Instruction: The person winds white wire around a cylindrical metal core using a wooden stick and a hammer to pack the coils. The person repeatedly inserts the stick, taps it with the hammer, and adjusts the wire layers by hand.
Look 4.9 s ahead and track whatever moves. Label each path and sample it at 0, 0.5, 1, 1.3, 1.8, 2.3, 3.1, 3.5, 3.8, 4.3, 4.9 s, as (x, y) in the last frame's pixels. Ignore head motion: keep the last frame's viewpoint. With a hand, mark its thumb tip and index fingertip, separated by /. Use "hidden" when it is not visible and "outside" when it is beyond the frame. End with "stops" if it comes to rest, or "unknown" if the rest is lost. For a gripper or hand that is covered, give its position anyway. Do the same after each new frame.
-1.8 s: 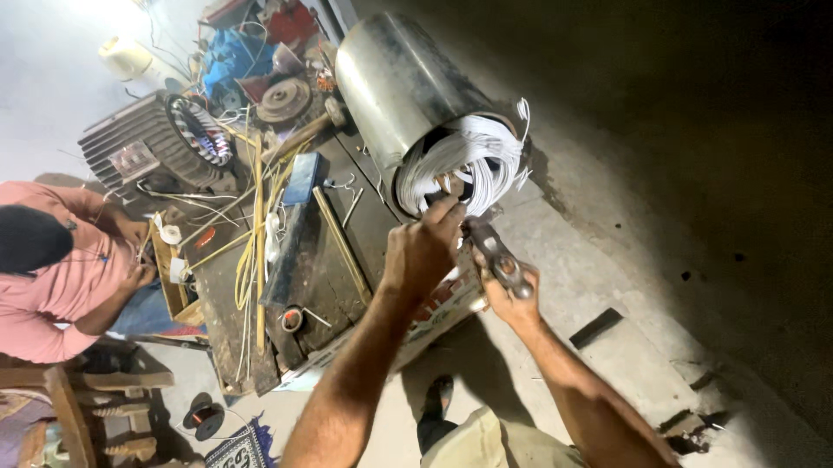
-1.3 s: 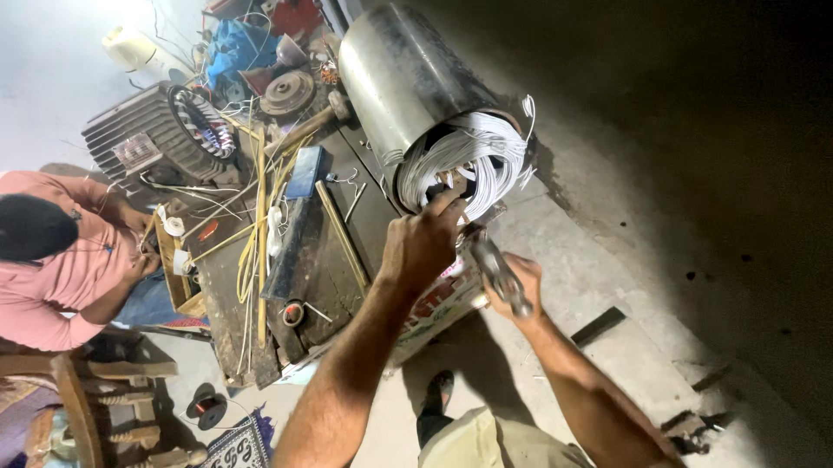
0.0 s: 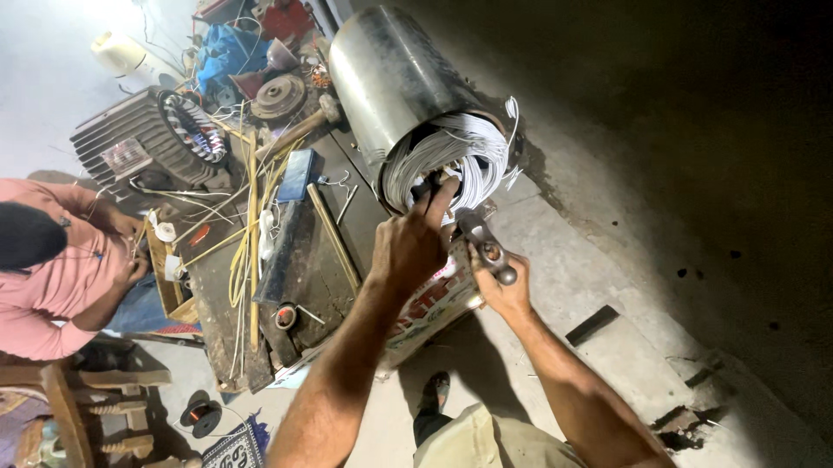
ball-peen hammer: (484, 250) (496, 264) (474, 245) (481, 252) (475, 247) (484, 283) (406, 253) (427, 257) stops
short wooden stick: (436, 183) hidden hidden hidden hidden hidden (450, 194) (450, 191) stops
left hand: (445, 229)/(451, 182) (474, 193)/(463, 205) (464, 197)/(458, 206) (459, 198)/(456, 204) (462, 198)/(459, 206) (464, 208)/(461, 210) (390, 257)/(348, 197) (434, 191)/(400, 116) (430, 199)/(402, 118) (425, 195)/(418, 132) (421, 196)/(406, 120)
right hand: (479, 261)/(475, 256) (477, 270)/(474, 264) (465, 260)/(463, 263) (464, 260)/(463, 263) (464, 258)/(463, 262) (461, 279)/(460, 270) (451, 272)/(448, 268) (455, 220)/(461, 202) (457, 212)/(466, 203) (469, 217)/(461, 196) (460, 186)/(473, 178)

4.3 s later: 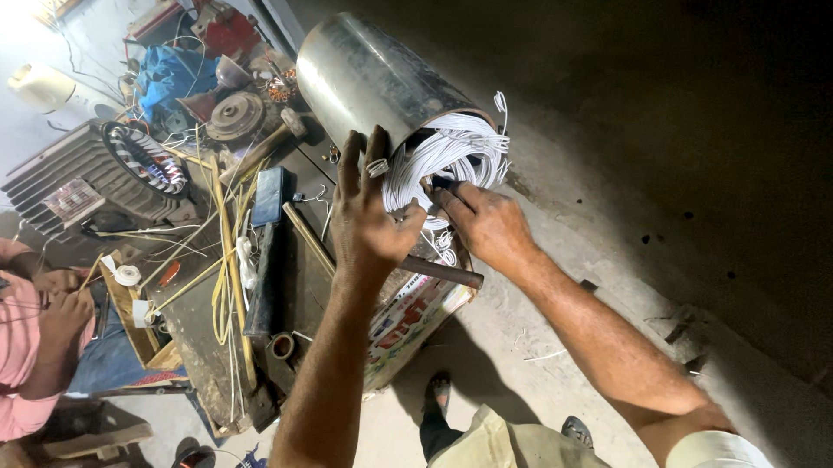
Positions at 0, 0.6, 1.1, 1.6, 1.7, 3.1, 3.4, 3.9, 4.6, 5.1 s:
ball-peen hammer: (419, 265) (419, 265) (419, 265) (419, 265) (419, 265) (419, 265) (419, 265) (419, 265) (407, 254) (452, 345)
left hand: (408, 201)/(391, 138) (405, 203)/(378, 128) (402, 201)/(370, 129) (401, 206)/(371, 132) (401, 206)/(370, 134) (401, 208)/(370, 137) (400, 208)/(371, 138) (409, 204)/(385, 149) (426, 361)/(427, 348) (383, 364)/(383, 353)
right hand: (455, 215)/(444, 195) (440, 185)/(452, 174) (450, 195)/(452, 188) (449, 209)/(448, 205) (452, 206)/(450, 203) (436, 209)/(437, 196) (441, 220)/(446, 207) (433, 202)/(433, 188) (458, 274)/(452, 249) (476, 348)/(477, 335)

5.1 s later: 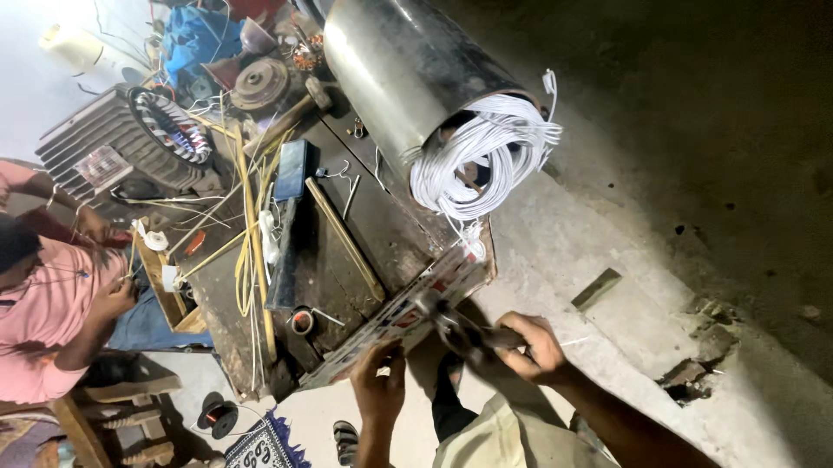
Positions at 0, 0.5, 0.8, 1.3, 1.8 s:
ball-peen hammer: (471, 337) (542, 247) (513, 228) (533, 259) (536, 258)
left hand: (400, 350)/(400, 339) (439, 378)/(444, 367) (432, 399)/(445, 383) (432, 420)/(442, 403) (515, 212)/(515, 209)
right hand: (497, 342)/(498, 328) (505, 274)/(506, 274) (495, 269)/(498, 265) (494, 267)/(497, 261) (499, 283)/(501, 275)

